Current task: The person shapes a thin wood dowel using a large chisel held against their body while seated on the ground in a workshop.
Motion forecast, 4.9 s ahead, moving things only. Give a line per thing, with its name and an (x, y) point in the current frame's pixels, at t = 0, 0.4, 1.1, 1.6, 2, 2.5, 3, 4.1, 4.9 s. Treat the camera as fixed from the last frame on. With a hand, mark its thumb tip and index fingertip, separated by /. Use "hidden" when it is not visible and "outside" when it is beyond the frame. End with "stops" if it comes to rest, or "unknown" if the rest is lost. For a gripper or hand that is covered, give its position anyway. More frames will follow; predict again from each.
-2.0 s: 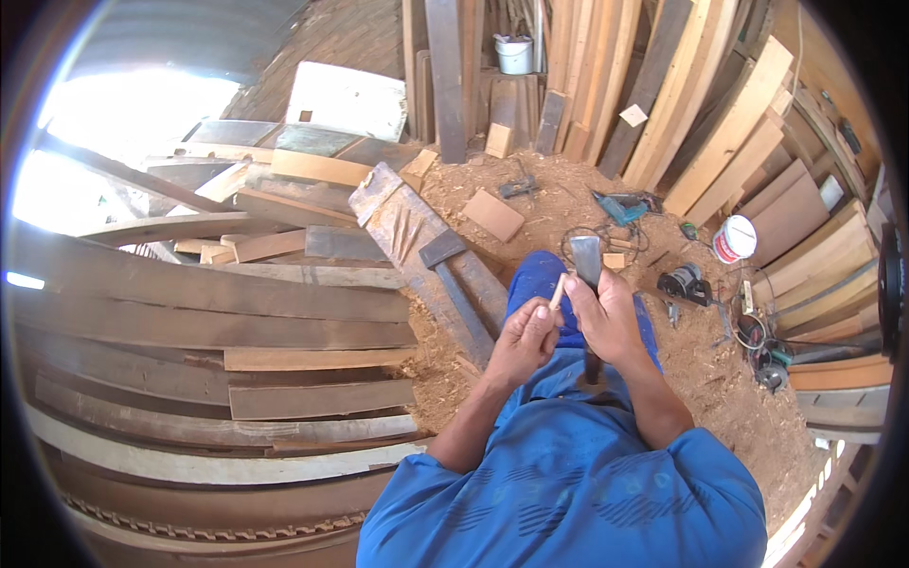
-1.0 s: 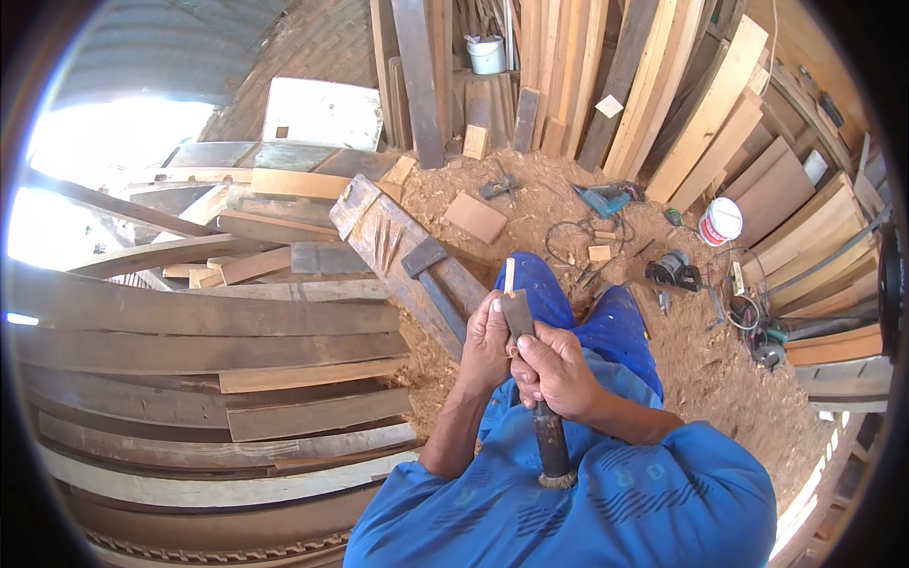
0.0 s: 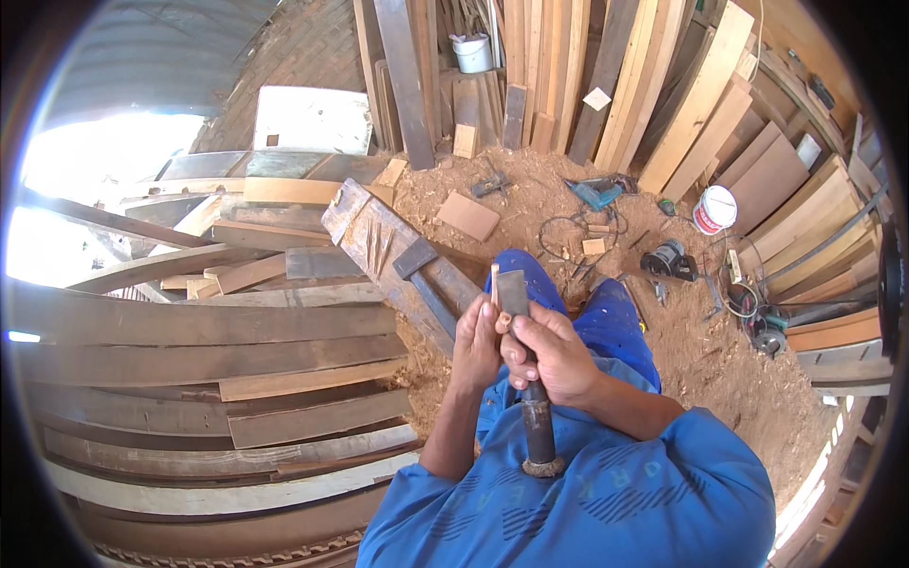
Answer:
large chisel with dark handle: (530, 376) (535, 385) (526, 378) (578, 314) (579, 301) (571, 305) (525, 380) (525, 385) (544, 372)
thin wooden dowel: (494, 290) (507, 287) (500, 273) (522, 318) (535, 311) (536, 305) (501, 268) (498, 271) (524, 255)
left hand: (486, 300)/(508, 311) (500, 306)/(508, 320) (488, 286)/(513, 292) (524, 331)/(524, 333) (524, 321)/(541, 334) (528, 316)/(543, 333) (483, 273)/(509, 284) (482, 277)/(503, 292) (501, 261)/(521, 280)
right hand: (520, 317)/(504, 328) (518, 333)/(508, 351) (510, 323)/(503, 337) (542, 292)/(548, 290) (546, 280)/(551, 281) (542, 266)/(547, 280) (510, 322)/(500, 336) (506, 328)/(498, 342) (530, 310)/(522, 323)

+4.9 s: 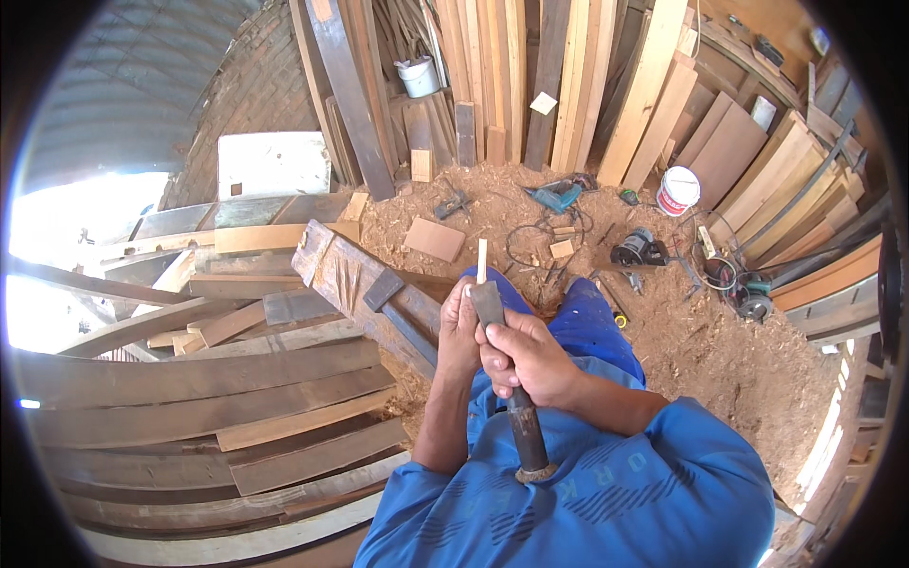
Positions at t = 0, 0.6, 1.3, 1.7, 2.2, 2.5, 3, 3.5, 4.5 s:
large chisel with dark handle: (513, 383) (509, 390) (528, 384) (552, 331) (529, 362) (511, 391) (541, 377) (522, 386) (571, 314)
thin wooden dowel: (481, 273) (475, 282) (497, 301) (516, 337) (494, 285) (484, 284) (489, 283) (494, 283) (532, 311)
left hand: (460, 282)/(482, 298) (463, 295)/(479, 310) (494, 329)/(502, 345) (498, 338)/(523, 360) (481, 294)/(501, 310) (472, 296)/(490, 302) (511, 352)/(523, 361) (483, 308)/(495, 312) (523, 319)/(535, 332)
right hand: (491, 327)/(485, 340) (483, 336)/(479, 351) (521, 332)/(508, 348) (527, 301)/(518, 302) (524, 296)/(505, 300) (492, 338)/(482, 350) (538, 328)/(524, 341) (505, 331)/(493, 344) (542, 281)/(541, 288)

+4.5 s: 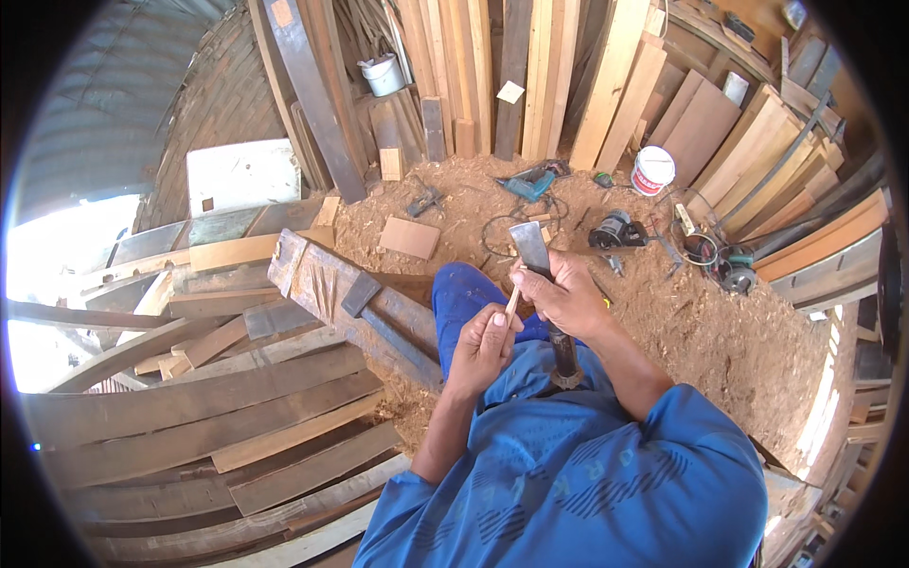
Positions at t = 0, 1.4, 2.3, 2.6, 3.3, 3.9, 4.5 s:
large chisel with dark handle: (551, 305) (562, 354) (504, 388) (517, 388) (532, 329) (509, 389) (557, 337)
thin wooden dowel: (511, 305) (500, 358) (472, 281) (485, 282) (471, 281) (471, 276) (500, 342)
left hand: (502, 314)/(516, 326) (492, 375)/(496, 391) (459, 301)/(477, 296) (476, 312)/(492, 319) (461, 297)/(484, 309) (462, 295)/(479, 313) (493, 357)/(507, 370)
right hand: (519, 274)/(519, 282) (567, 295)/(553, 300) (483, 325)/(471, 334) (500, 327)/(486, 342) (520, 276)/(507, 279) (486, 335)/(477, 347) (558, 287)/(545, 295)

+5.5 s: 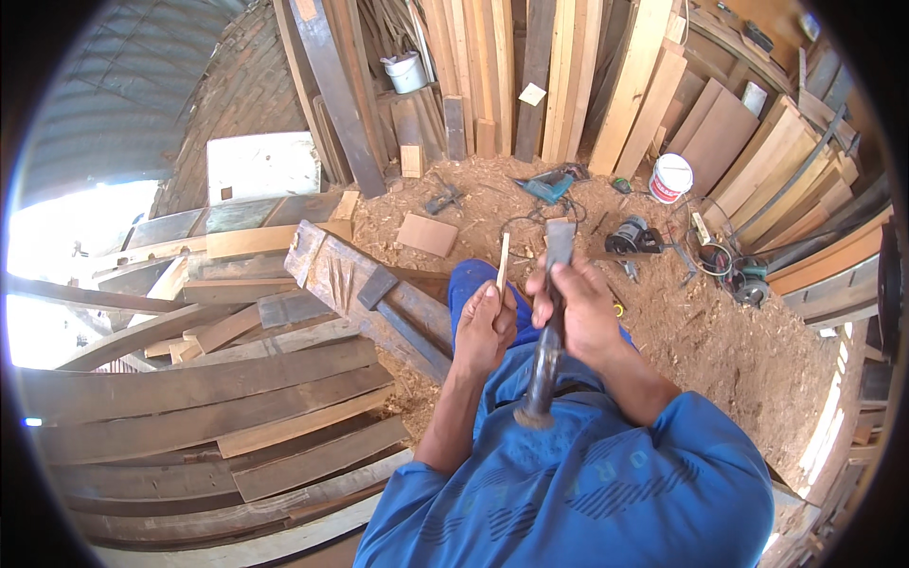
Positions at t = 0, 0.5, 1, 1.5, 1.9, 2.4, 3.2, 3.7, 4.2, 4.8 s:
large chisel with dark handle: (550, 324) (543, 366) (519, 376) (539, 374) (519, 377) (560, 346) (583, 358) (528, 378) (583, 310) (567, 299)
thin wooden dowel: (501, 273) (496, 268) (489, 264) (507, 307) (492, 268) (490, 333) (521, 362) (505, 270) (497, 325) (523, 302)
left hand: (494, 288)/(513, 306) (509, 330)/(517, 351) (473, 282)/(493, 285) (497, 321)/(507, 334) (483, 298)/(491, 297) (489, 349)/(496, 352) (520, 373)/(520, 368) (492, 302)/(511, 302) (501, 341)/(505, 342) (510, 314)/(532, 330)
right hand: (558, 260)/(543, 261) (542, 311)/(528, 318) (498, 314)/(490, 322) (534, 314)/(519, 325) (497, 314)/(490, 326) (558, 280)/(548, 289) (598, 302)/(582, 308) (509, 319)/(500, 325) (565, 268)/(560, 268) (537, 275)/(535, 279)

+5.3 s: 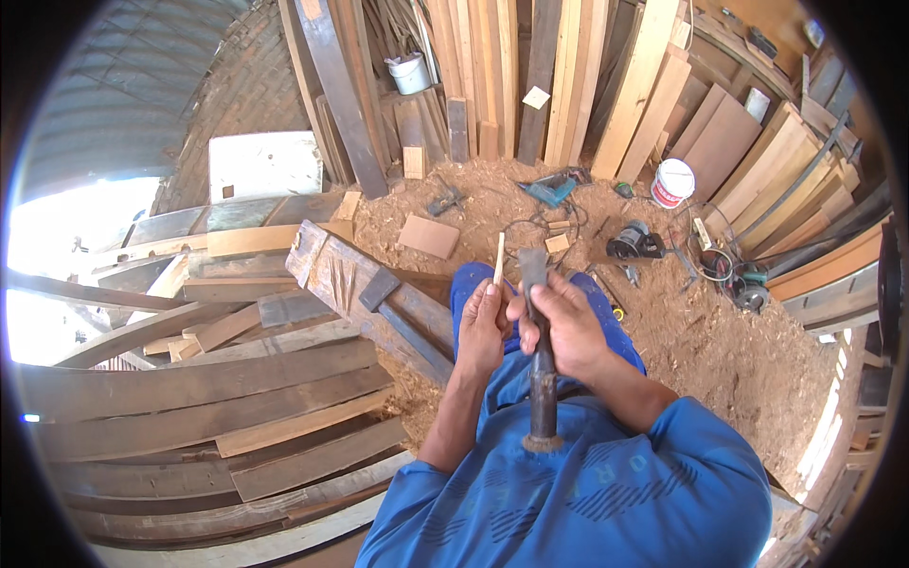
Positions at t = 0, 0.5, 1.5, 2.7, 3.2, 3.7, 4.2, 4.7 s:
large chisel with dark handle: (541, 351) (547, 378) (573, 365) (525, 394) (558, 343) (523, 388) (528, 383) (568, 321)
thin wooden dowel: (498, 270) (517, 340) (514, 340) (487, 281) (490, 300) (494, 274) (495, 272) (518, 316)
left hand: (492, 284)/(509, 300) (513, 348)/(517, 364) (503, 356)/(512, 371) (478, 306)/(486, 323) (477, 318)/(500, 327) (477, 293)/(493, 308) (477, 304)/(493, 321) (497, 323)/(518, 341)
right hand: (540, 283)/(526, 287) (547, 317)/(531, 328) (580, 308)/(566, 318) (502, 334)/(492, 348) (560, 280)/(545, 285) (499, 330)/(491, 341) (507, 327)/(496, 339) (541, 283)/(528, 278)

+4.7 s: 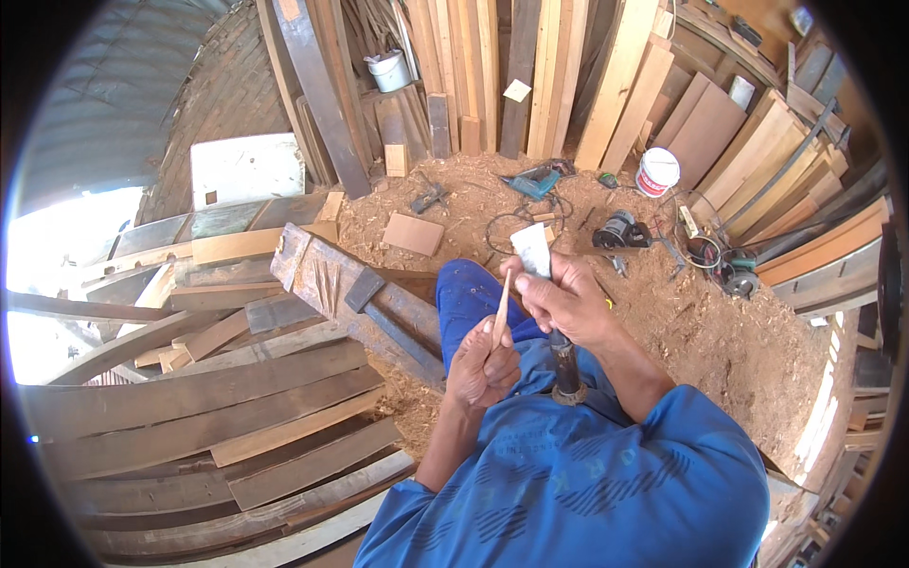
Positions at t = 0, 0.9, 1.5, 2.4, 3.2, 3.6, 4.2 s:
large chisel with dark handle: (552, 315) (513, 380) (547, 352) (520, 365) (559, 354) (537, 312) (539, 320)
thin wooden dowel: (501, 312) (479, 273) (485, 333) (473, 284) (490, 356) (476, 324) (470, 312)
left hand: (481, 321)/(503, 338) (470, 300)/(477, 298) (482, 349)/(483, 350) (463, 302)/(482, 315) (479, 366)/(477, 364) (475, 341)/(468, 333) (460, 333)/(471, 335)
right hand: (523, 278)/(509, 274) (489, 321)/(478, 331) (548, 289)/(532, 300) (501, 301)/(486, 308) (569, 284)/(554, 297) (497, 287)/(504, 295) (520, 286)/(512, 286)

